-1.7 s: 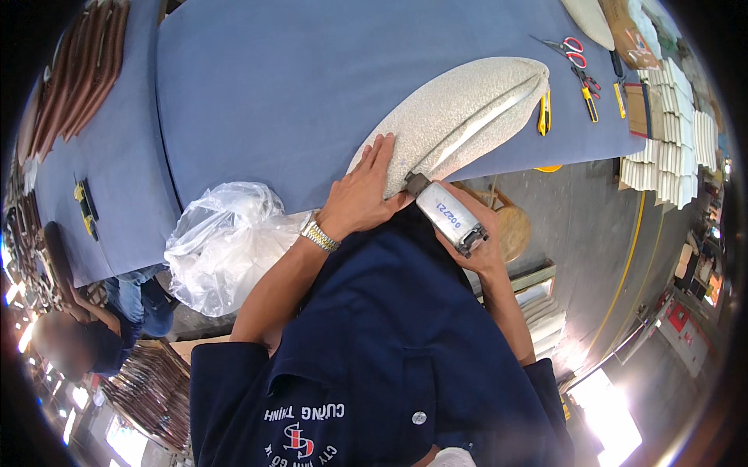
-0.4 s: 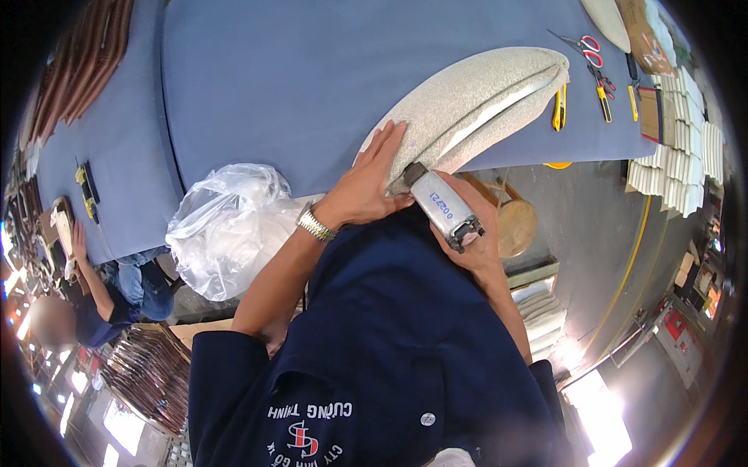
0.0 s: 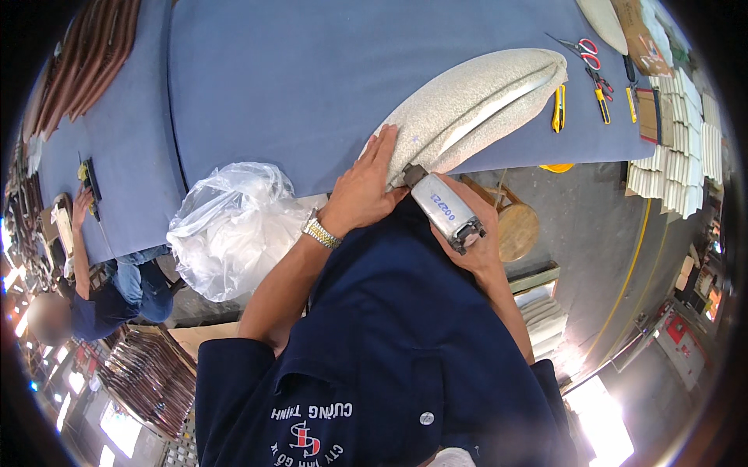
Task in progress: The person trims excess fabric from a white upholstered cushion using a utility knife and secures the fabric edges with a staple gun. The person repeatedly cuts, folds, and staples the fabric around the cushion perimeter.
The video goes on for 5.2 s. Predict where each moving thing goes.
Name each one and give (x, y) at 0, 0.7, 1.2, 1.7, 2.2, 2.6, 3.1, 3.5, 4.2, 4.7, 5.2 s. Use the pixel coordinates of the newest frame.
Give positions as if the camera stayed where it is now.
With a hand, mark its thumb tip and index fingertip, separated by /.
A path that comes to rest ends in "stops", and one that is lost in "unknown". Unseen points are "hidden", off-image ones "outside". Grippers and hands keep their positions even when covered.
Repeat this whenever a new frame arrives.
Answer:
white upholstered cushion: (470, 111) (469, 110) (471, 106) (463, 115) (463, 117) (468, 125) (387, 130) (404, 131) (419, 82) (417, 68) (432, 58)
silver pneumatic staple gun: (444, 208) (436, 209) (422, 206) (428, 220) (446, 225) (586, 176) (547, 64) (532, 64) stops
large yellow utility knife: (559, 109) (559, 109) (559, 109) (559, 109) (559, 109) (559, 109) (559, 109) (551, 108) (563, 32) outside outside
left hand: (403, 189)/(390, 126) (394, 184)/(391, 125) (389, 192)/(377, 128) (395, 197)/(383, 140) (396, 208)/(391, 148) (394, 216)/(395, 158) (268, 150)/(249, 134) (390, 153)/(359, 160) (420, 35)/(344, 19) outside outside
right hand: (434, 220)/(438, 176) (427, 223)/(431, 176) (418, 221)/(418, 175) (425, 236)/(426, 189) (442, 244)/(440, 192) (558, 183)/(564, 176) (523, 75)/(536, 52) (546, 111)/(552, 112) (563, 34)/(549, 17) outside outside

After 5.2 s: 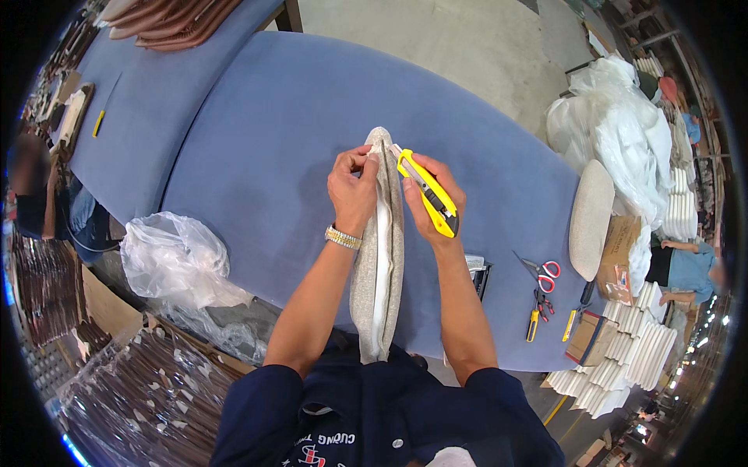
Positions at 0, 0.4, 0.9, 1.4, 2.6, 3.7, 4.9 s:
large yellow utility knife: (428, 194) (420, 191) (422, 191) (425, 201) (430, 274) (423, 331) (411, 364)
strip of white fabric: hidden hidden hidden hidden (362, 173) (363, 195) (365, 241)
left hand: (374, 156)/(370, 165) (374, 156)/(371, 163) (373, 155)/(369, 163) (370, 154)/(367, 163) (364, 173)/(358, 182) (373, 212)/(365, 219) (388, 288)/(369, 284)
right hand: (410, 180)/(416, 158) (403, 180)/(406, 157) (402, 181)/(403, 159) (403, 191)/(405, 171) (407, 257)/(410, 235) (401, 312)/(407, 294) (394, 346)/(401, 329)

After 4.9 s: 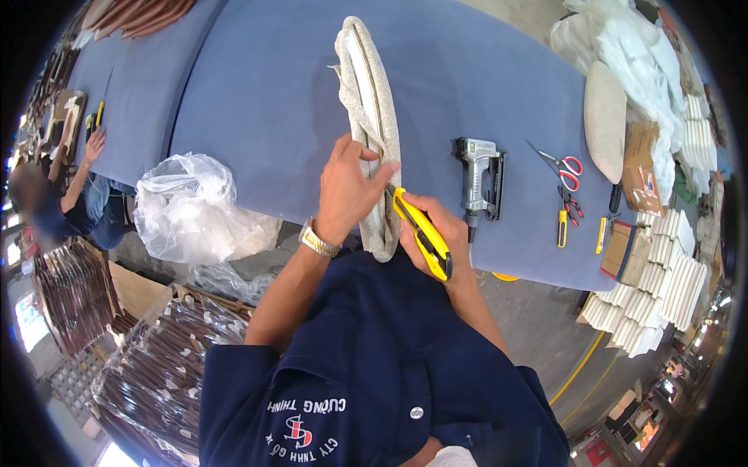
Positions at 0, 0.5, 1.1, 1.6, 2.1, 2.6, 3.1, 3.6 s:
white upholstered cushion: (370, 134) (383, 136) (377, 137) (378, 140) (377, 139) (350, 144) (330, 152) (330, 152)
large yellow utility knife: (422, 235) (430, 242) (427, 272) (428, 279) (421, 292) (514, 245) (521, 206) (521, 206)
strip of white fabric: (356, 117) (366, 131) (365, 144) (371, 152) (367, 153) (317, 168) (277, 185) (314, 278)
left hand: (389, 163)/(369, 163) (388, 161)/(376, 170) (401, 183)/(378, 187) (396, 190)/(375, 193) (389, 182)/(371, 192) (332, 175)/(319, 188) (324, 200)/(323, 208) (270, 246)/(273, 248)
right hand: (403, 224)/(407, 200) (414, 227)/(418, 203) (411, 256)/(416, 235) (410, 262)/(417, 243) (405, 275)/(412, 256) (497, 233)/(509, 227) (468, 202)/(476, 178) (343, 273)/(330, 257)

